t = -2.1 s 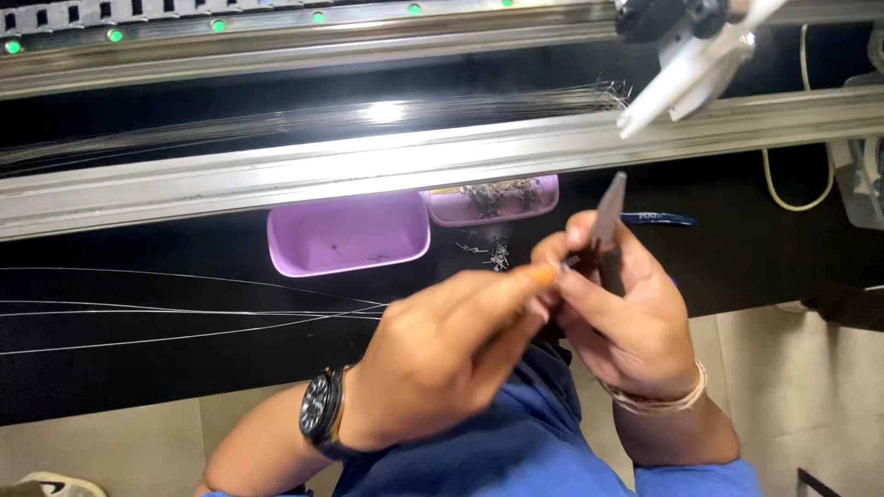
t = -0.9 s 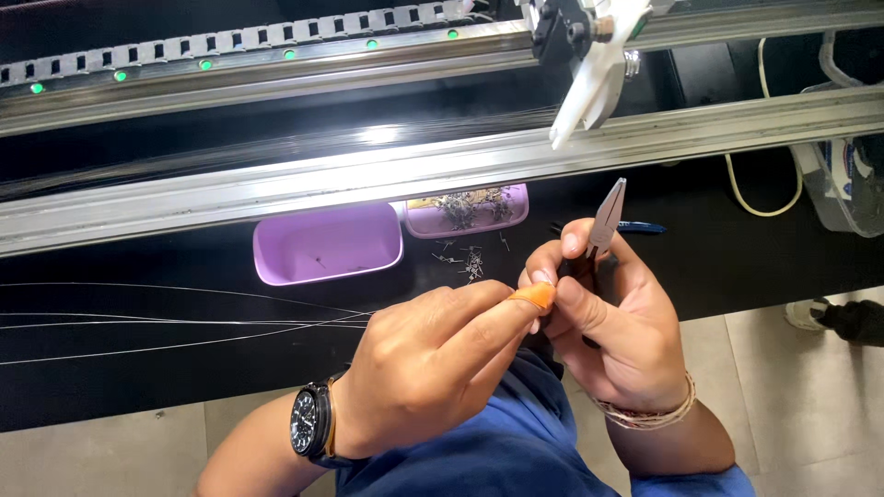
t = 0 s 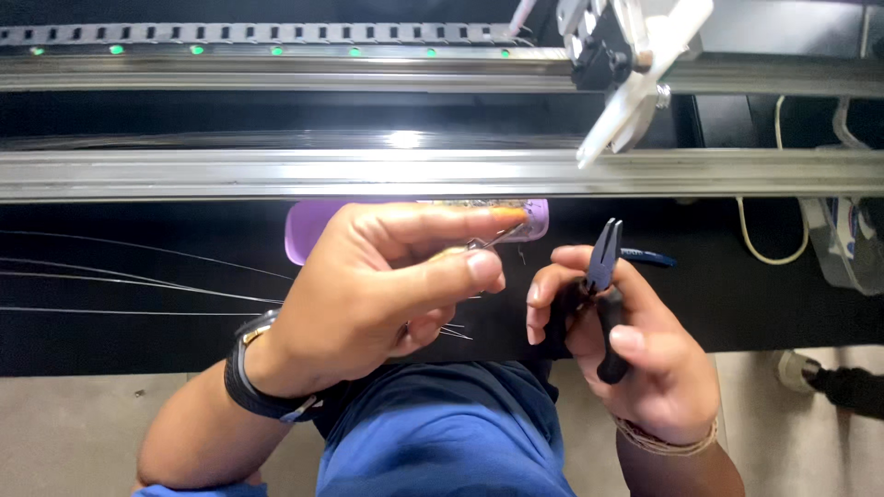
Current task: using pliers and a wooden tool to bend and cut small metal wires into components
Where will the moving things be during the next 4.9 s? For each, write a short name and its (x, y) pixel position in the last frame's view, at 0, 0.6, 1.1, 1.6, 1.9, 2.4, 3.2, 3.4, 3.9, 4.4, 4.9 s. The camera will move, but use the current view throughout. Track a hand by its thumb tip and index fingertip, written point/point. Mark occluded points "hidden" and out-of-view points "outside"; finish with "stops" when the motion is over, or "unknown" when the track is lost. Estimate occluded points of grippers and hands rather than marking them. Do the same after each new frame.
flat-nose pliers with black handles: (591, 290) (567, 299) (587, 321) (576, 331) (594, 325) (564, 327) (554, 336) (557, 348) (599, 352) (553, 376) (547, 372)
wooden-handled pin tool: (449, 258) (441, 267) (432, 293) (432, 310) (447, 333) (458, 309) (439, 312) (424, 313) (420, 338) (417, 306) (414, 276)
small coiled wire piece: (514, 231) (526, 241) (523, 269) (533, 288) (516, 284) (533, 260) (518, 284) (521, 301) (490, 339) (454, 395) (458, 398)
left hand: (488, 268)/(521, 217) (501, 284)/(526, 234) (493, 311)/(510, 265) (492, 331)/(508, 286) (498, 308)/(515, 270) (460, 335)/(524, 290) (499, 315)/(509, 281) (498, 311)/(502, 296) (497, 359)/(483, 328) (461, 419)/(455, 373) (456, 417)/(457, 376)
right hand: (623, 339)/(563, 257) (564, 339)/(582, 256) (590, 379)/(587, 269) (582, 369)/(569, 289) (585, 372)/(599, 281) (561, 362)/(571, 288) (567, 377)/(551, 298) (572, 383)/(546, 310) (597, 384)/(593, 334) (558, 382)/(510, 375) (556, 355)/(503, 373)

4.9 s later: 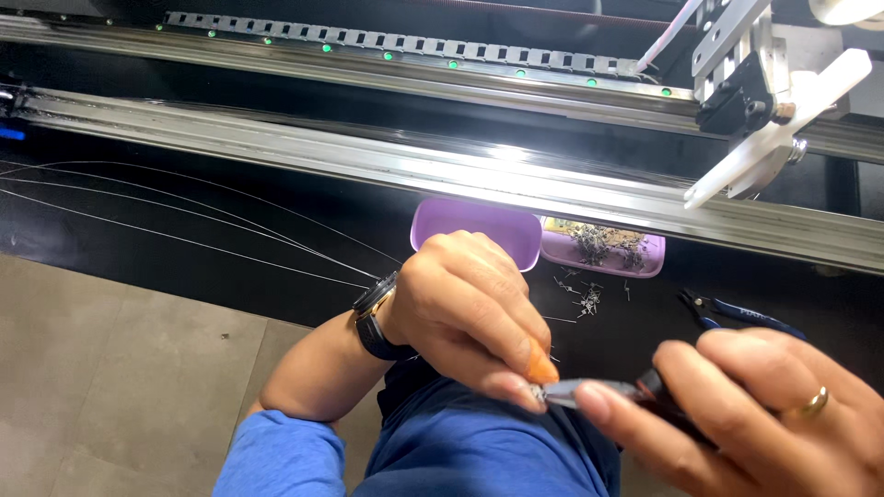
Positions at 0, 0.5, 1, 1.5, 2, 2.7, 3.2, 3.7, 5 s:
flat-nose pliers with black handles: (635, 395) (681, 295) (649, 310) (686, 312) (635, 290) (694, 334) (689, 328) (687, 331) (646, 340)
wooden-handled pin tool: (516, 271) (518, 245) (526, 255) (517, 286) (510, 309) (561, 331) (607, 351) (602, 357) (536, 296)
small coiled wire piece: (539, 393) (599, 230) (609, 248) hidden hidden hidden hidden hidden hidden
small coiled wire piece: hidden hidden hidden hidden hidden (658, 356) hidden hidden (616, 286)
left hand: (536, 407)/(543, 371) (586, 264)/(599, 228) (593, 269)/(608, 239) (467, 245)/(480, 211) (524, 310)/(539, 276) (619, 374)/(647, 355) (615, 363)/(656, 346) (616, 371)/(665, 354) (597, 314)/(620, 274)
right hand: (648, 381)/(588, 383) (677, 341)/(678, 246) (653, 347)/(647, 265) (676, 313)/(671, 294) (643, 294)/(634, 280) (662, 362)/(666, 329) (664, 358)/(662, 324) (668, 357)/(660, 328) (634, 377)/(665, 304)

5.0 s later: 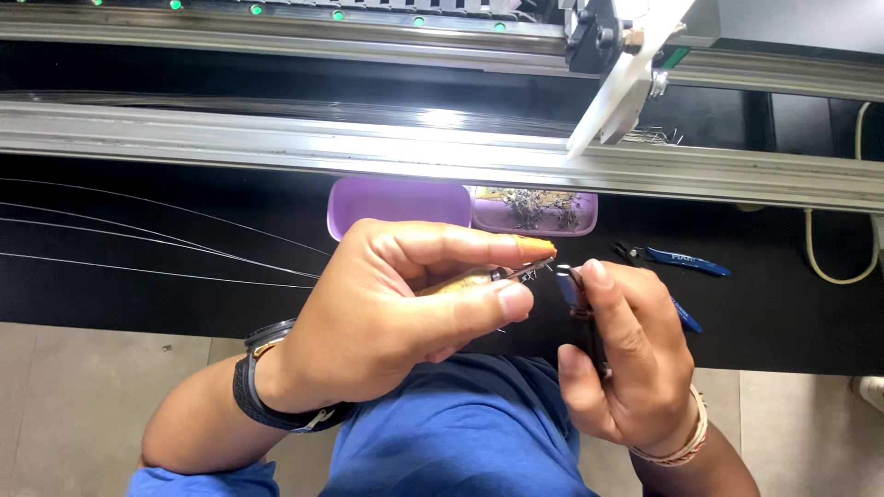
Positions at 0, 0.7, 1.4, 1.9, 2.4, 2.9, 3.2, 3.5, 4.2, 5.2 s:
flat-nose pliers with black handles: (580, 312) (601, 325) (582, 320) (589, 327) (570, 327) (581, 336) (568, 338) (574, 369) (578, 392) (576, 321)
wooden-handled pin tool: (461, 284) (456, 283) (453, 289) (446, 292) (439, 295) (432, 298) (437, 305) (432, 321) hidden (371, 263)
small coiled wire piece: (541, 265) (542, 261) (549, 269) (530, 248) (545, 273) (520, 276) (534, 284) (532, 326) (420, 428) (449, 241)
left hand: (524, 297)/(545, 251) (516, 300)/(531, 258) (515, 310)/(531, 267) (506, 298)/(526, 271) (515, 312)/(536, 262) (496, 315)/(514, 270) (505, 321)/(520, 284) (509, 341)/(501, 331) (436, 441)/(426, 399) (447, 279)/(447, 237)
right hand: (572, 350)/(596, 274) (609, 379)/(588, 279) (588, 354)/(583, 276) (579, 366)/(600, 285) (563, 357)/(582, 290) (582, 385)/(582, 294) (577, 378)/(568, 301) (581, 404)/(553, 329) (587, 418)/(540, 384) (581, 358)/(567, 274)

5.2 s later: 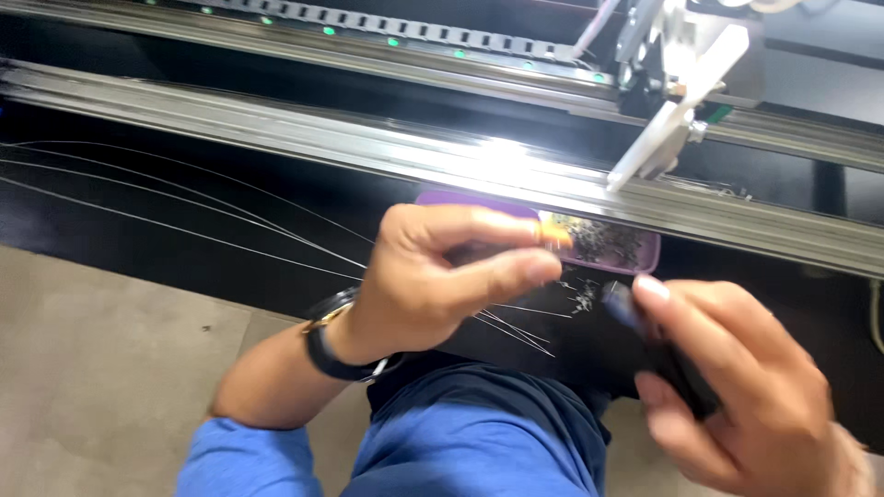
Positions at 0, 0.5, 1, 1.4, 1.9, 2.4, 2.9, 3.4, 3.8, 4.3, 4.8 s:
flat-nose pliers with black handles: (652, 335) (627, 320) (672, 302) (611, 282) (637, 290) (712, 455) (782, 368) (750, 344) (700, 322) (657, 338) (661, 360)
wooden-handled pin tool: (477, 253) (514, 259) (503, 282) (495, 297) (487, 315) (518, 344) (535, 332) (565, 333) (550, 301) (539, 295) (536, 300)
small coiled wire piece: (552, 243) (595, 256) hidden hidden hidden hidden hidden hidden hidden hidden hidden
small coiled wire piece: hidden hidden hidden hidden hidden (630, 379) (674, 325) (649, 324) (625, 293) (633, 283) (625, 298)
left hand: (547, 276)/(549, 240) (574, 280)/(590, 251) (497, 221)/(518, 194) (473, 244)/(494, 212) (529, 301)/(555, 273) (570, 368)/(600, 281) (597, 357)/(608, 282) (624, 354)/(645, 309) (608, 330)/(631, 283) (604, 318)/(630, 274) (595, 325)/(617, 288)
right hand: (650, 372)/(651, 290) (621, 357)/(623, 277) (656, 307)/(648, 282) (622, 294)/(607, 266) (635, 294)/(631, 280) (666, 407)/(677, 414) (692, 338)/(753, 341) (664, 337)/(720, 327) (703, 374)/(665, 303) (644, 379)/(676, 303) (680, 404)/(639, 311)

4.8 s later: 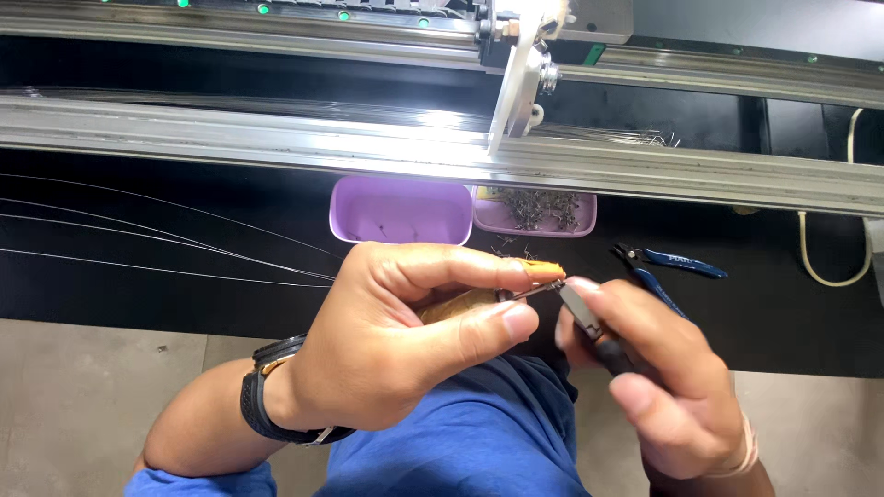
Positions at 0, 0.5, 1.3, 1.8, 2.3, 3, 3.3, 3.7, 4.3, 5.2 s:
flat-nose pliers with black handles: (601, 341) (590, 340) (581, 329) (596, 335) (578, 337) (618, 342) (570, 354) (552, 350) (590, 288) (599, 285)
wooden-handled pin tool: (460, 305) (456, 314) (489, 305) (449, 302) (453, 301) (416, 322) (412, 301) (406, 274) (398, 237) (405, 260)
small coiled wire piece: (557, 284) (554, 293) (554, 265) (542, 280) (546, 283) (487, 331) (450, 365) (464, 367) (474, 215) (433, 235)
left hand: (525, 324)/(544, 279) (521, 332)/(539, 288) (507, 326)/(547, 296) (513, 317)/(537, 272) (533, 312)/(546, 277) (499, 345)/(470, 319) (463, 386)/(454, 347) (464, 388)/(455, 350) (470, 243)/(475, 210) (465, 250)/(475, 219)
right hand: (622, 385)/(575, 292) (598, 376)/(586, 293) (569, 364)/(593, 291) (612, 399)/(584, 286) (587, 380)/(579, 295) (618, 373)/(611, 317) (585, 378)/(535, 351) (563, 349)/(514, 348) (596, 322)/(588, 243) (577, 314)/(582, 233)

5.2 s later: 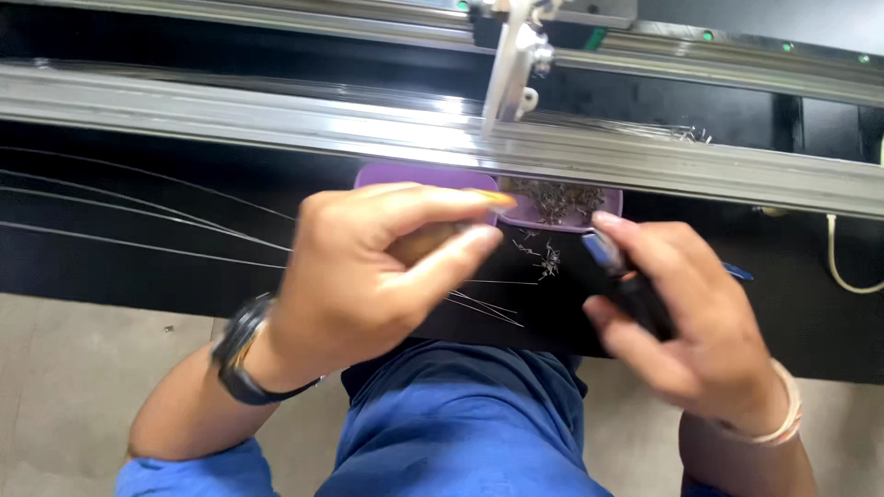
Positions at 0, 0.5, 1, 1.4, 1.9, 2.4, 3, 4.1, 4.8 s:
flat-nose pliers with black handles: (620, 276) (543, 260) (587, 264) (698, 323) (632, 355) (626, 370) (643, 282) (610, 317) (630, 327)
wooden-handled pin tool: (428, 242) (401, 258) (454, 317) (519, 339) (512, 316) (517, 328) (484, 286) (467, 281) (485, 305)
small coiled wire piece: (454, 218) (436, 226) hidden hidden hidden hidden hidden hidden hidden
small coiled wire piece: hidden hidden hidden (596, 302) (577, 272) (576, 271) (574, 269) (567, 264) (555, 272)
left hand: (490, 234)/(501, 203) (428, 246)/(437, 192) (503, 320)/(516, 275) (568, 343)/(581, 301) (560, 304)/(568, 266) (565, 325)/(577, 297) (551, 302)/(569, 261) (531, 304)/(546, 263) (546, 285)/(557, 250)
right hand: (596, 305)/(606, 222) (540, 265)/(537, 253) (555, 260)/(558, 250) (608, 312)/(660, 307) (585, 304)/(610, 317) (607, 348)/(596, 327) (655, 338)/(608, 265) (614, 366)/(609, 273) (615, 370)/(639, 279)

